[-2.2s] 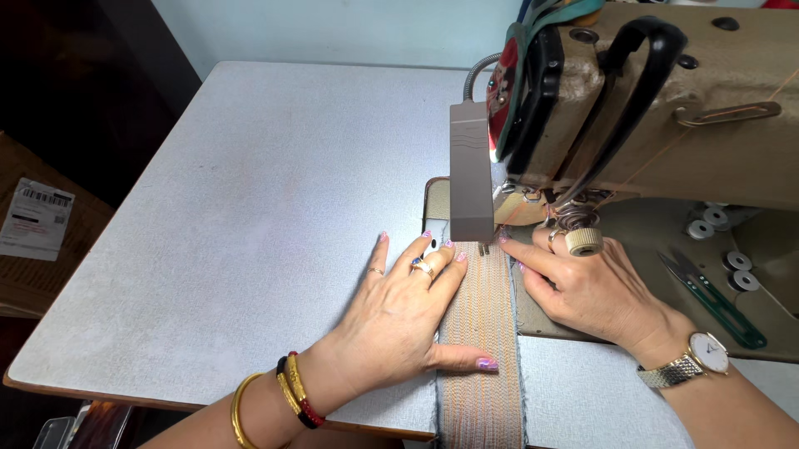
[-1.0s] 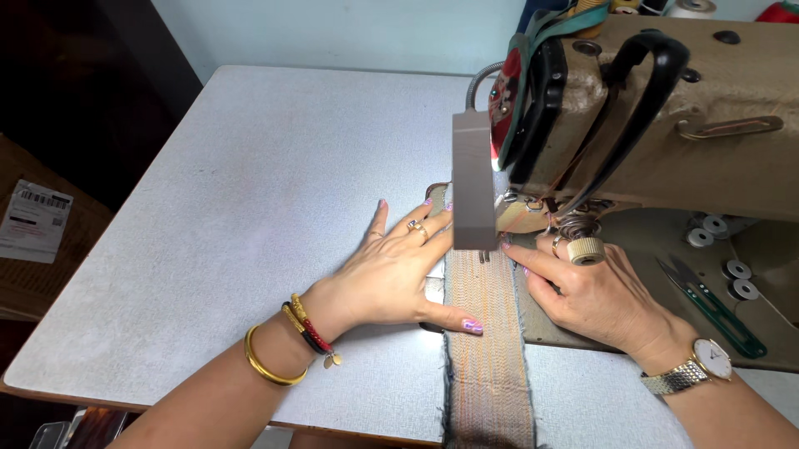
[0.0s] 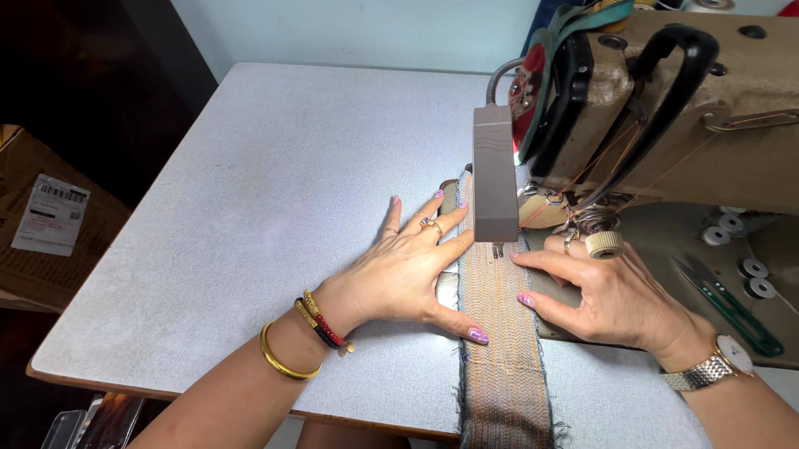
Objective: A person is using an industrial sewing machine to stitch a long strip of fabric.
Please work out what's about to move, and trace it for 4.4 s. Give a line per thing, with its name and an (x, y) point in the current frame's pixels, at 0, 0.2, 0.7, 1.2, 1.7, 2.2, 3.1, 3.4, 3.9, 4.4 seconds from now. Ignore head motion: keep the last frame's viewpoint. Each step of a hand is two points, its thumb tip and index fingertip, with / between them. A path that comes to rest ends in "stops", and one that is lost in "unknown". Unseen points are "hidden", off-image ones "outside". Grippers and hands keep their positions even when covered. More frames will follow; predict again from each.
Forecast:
long woven fabric strip with frayed blue edges: (499, 319) (500, 319) (499, 316) (496, 303) (499, 296) (501, 289) (503, 280) (500, 275) (501, 271) (501, 265)
left hand: (476, 343)/(485, 226) (480, 345)/(485, 227) (476, 333)/(481, 234) (486, 321)/(471, 296) (494, 331)/(485, 301) (502, 337)/(484, 292) (496, 333)/(500, 281) (493, 331)/(501, 275) (492, 312)/(500, 266) (502, 311)/(490, 281)
right hand: (524, 297)/(515, 257) (526, 300)/(515, 257) (526, 304)/(517, 261) (519, 304)/(514, 253) (521, 292)/(517, 247) (523, 284)/(517, 243) (530, 276)/(518, 240) stops

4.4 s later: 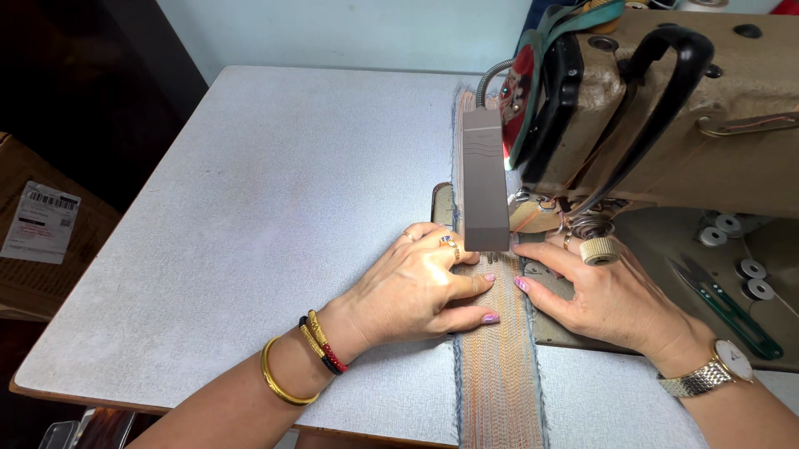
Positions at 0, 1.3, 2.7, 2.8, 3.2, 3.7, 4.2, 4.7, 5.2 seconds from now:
long woven fabric strip with frayed blue edges: (496, 271) (497, 265) (493, 253) (493, 250) (491, 237) (491, 224) (488, 212) (488, 200) (487, 182)
left hand: (496, 319)/(484, 288) (492, 338)/(482, 286) (494, 332)/(482, 292) (496, 332)/(481, 291) (493, 330)/(485, 291) (493, 318)/(493, 308) (494, 321)/(480, 293) (491, 304)/(474, 283) (476, 298)/(482, 264)
right hand: (525, 283)/(513, 249) (524, 280)/(513, 248) (523, 287)/(513, 251) (524, 286)/(512, 250) (525, 284)/(513, 250) (523, 289)/(516, 253) (515, 309)/(514, 258) (514, 301)/(515, 257) (521, 281)/(517, 249)

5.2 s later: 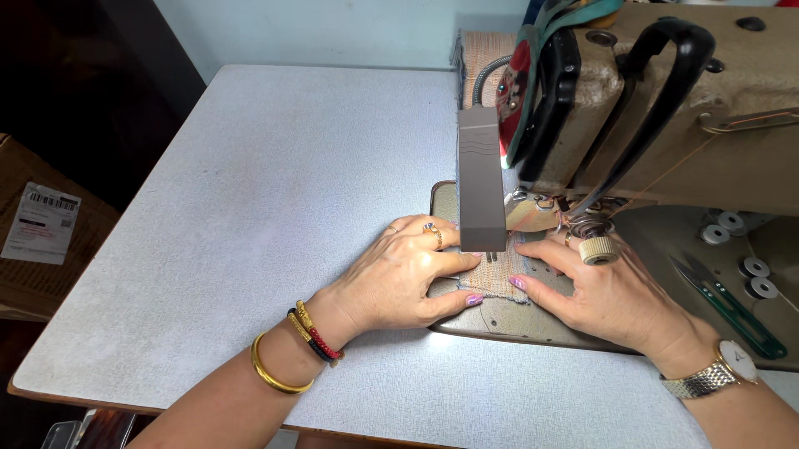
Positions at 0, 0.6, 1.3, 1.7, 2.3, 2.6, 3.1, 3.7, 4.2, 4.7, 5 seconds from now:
long woven fabric strip with frayed blue edges: (484, 181) (491, 151) (413, 174) (354, 325) (435, 377) (445, 367) (463, 352) (495, 335) (499, 327) (495, 311) (491, 305)
left hand: (474, 299)/(480, 264) (473, 201)/(489, 177) (448, 207)/(421, 189) (394, 336)/(355, 319) (448, 410)/(456, 326) (463, 409)/(463, 307) (490, 383)/(469, 285) (532, 351)/(477, 246) (528, 322)/(496, 210) (521, 316)/(499, 211) (510, 326)/(498, 212)
right hand: (520, 282)/(516, 249) (526, 269)/(523, 244) (527, 263)/(522, 247) (529, 264)/(525, 245) (539, 256)/(533, 249) stops

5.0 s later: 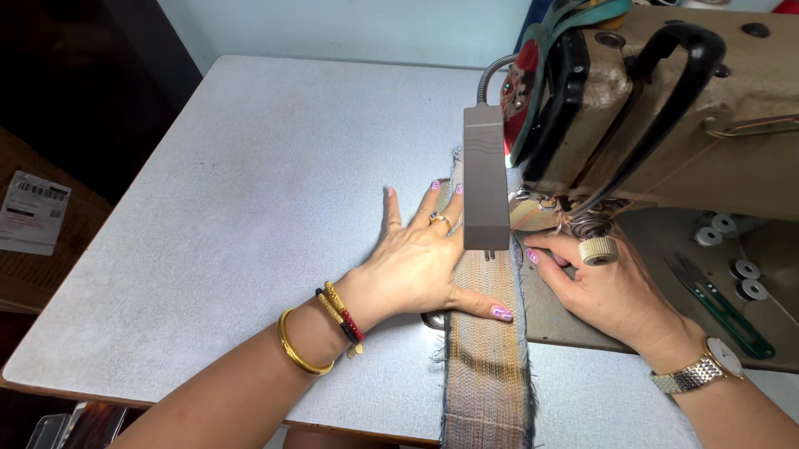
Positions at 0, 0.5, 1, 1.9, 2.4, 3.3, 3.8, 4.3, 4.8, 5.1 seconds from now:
long woven fabric strip with frayed blue edges: (487, 299) (486, 293) (486, 287) (488, 278) (490, 271) (486, 267) (484, 263) (482, 257) (483, 250) (484, 237)
left hand: (505, 319)/(495, 207) (500, 304)/(483, 241) (507, 342)/(479, 238) (504, 305)/(467, 226) (505, 286)/(473, 212) (502, 328)/(476, 223) (497, 306)/(479, 227) (491, 323)/(482, 224) (493, 319)/(480, 241) (495, 303)/(488, 234)
right hand: (537, 253)/(523, 242) (523, 278)/(514, 275) (518, 286)/(510, 272) (521, 279)/(509, 260) (524, 276)/(515, 257) (519, 278)/(510, 259) stops

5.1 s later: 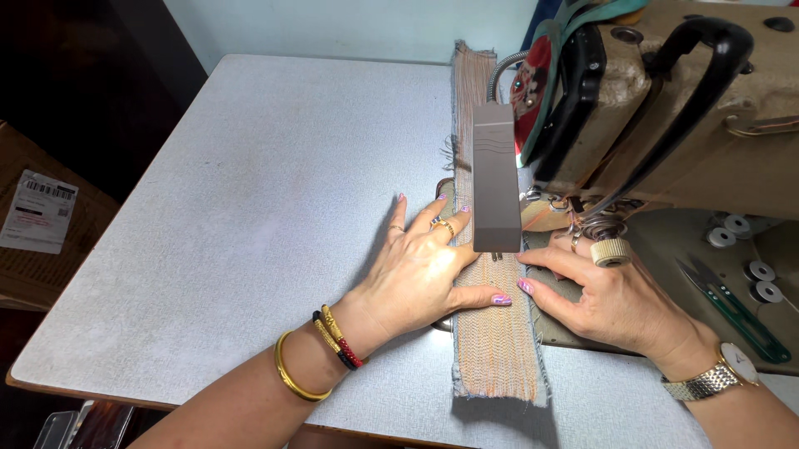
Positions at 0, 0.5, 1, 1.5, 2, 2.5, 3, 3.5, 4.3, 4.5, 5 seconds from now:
long woven fabric strip with frayed blue edges: (491, 237) (490, 221) (489, 208) (491, 208) (492, 193) (492, 179) (492, 166) (495, 149) (497, 144) (499, 143) (488, 152)
left hand: (502, 305)/(495, 235) (498, 280)/(487, 240) (513, 312)/(506, 235) (497, 318)/(485, 244) (486, 300)/(490, 246) (481, 294)/(482, 235) (478, 267)/(478, 227) (478, 247)/(479, 218) (498, 190)/(511, 159) (490, 182)/(510, 151) (463, 172)/(477, 160)
right hand: (527, 284)/(517, 256) (527, 283)/(517, 259) (526, 286)/(518, 259) (527, 303)/(514, 257) (524, 300)/(513, 251) (521, 297)/(515, 250) (520, 291)/(514, 256) (521, 289)/(513, 250) (521, 285)/(514, 249) (525, 282)/(514, 247) (531, 271)/(522, 241)

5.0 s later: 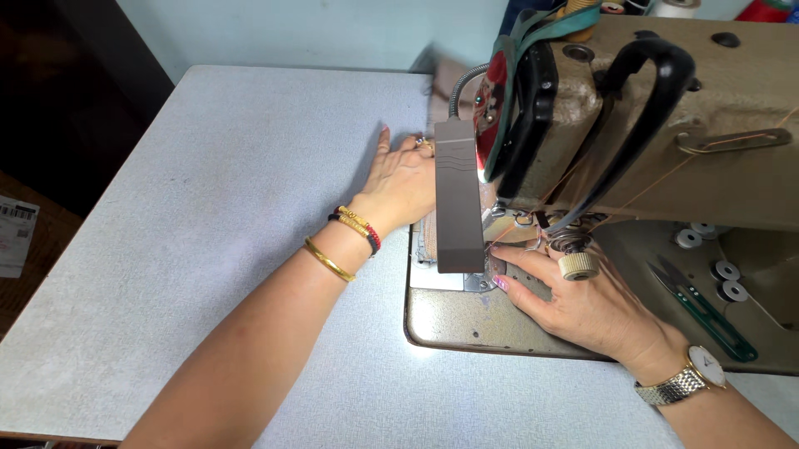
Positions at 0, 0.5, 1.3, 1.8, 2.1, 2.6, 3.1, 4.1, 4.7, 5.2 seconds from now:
long woven fabric strip with frayed blue edges: (459, 160) (386, 170) (396, 359) (493, 373) (511, 371) (514, 367) (511, 359) (496, 346) (504, 336) (502, 323)
left hand: (436, 180)/(450, 168) (412, 186)/(389, 165) (393, 365)/(348, 360) outside/(476, 343) outside/(487, 346) outside/(489, 336) (516, 428)/(476, 314) (492, 367)/(460, 264) (497, 324)/(449, 247) (491, 289)/(479, 219)
right hand: (503, 280)/(493, 249) (504, 277)/(493, 251) (494, 283)/(499, 268) (498, 273)/(500, 255) (501, 271)/(502, 253) (503, 268)/(497, 241) (503, 272)/(494, 238) (504, 273)/(501, 246) stops

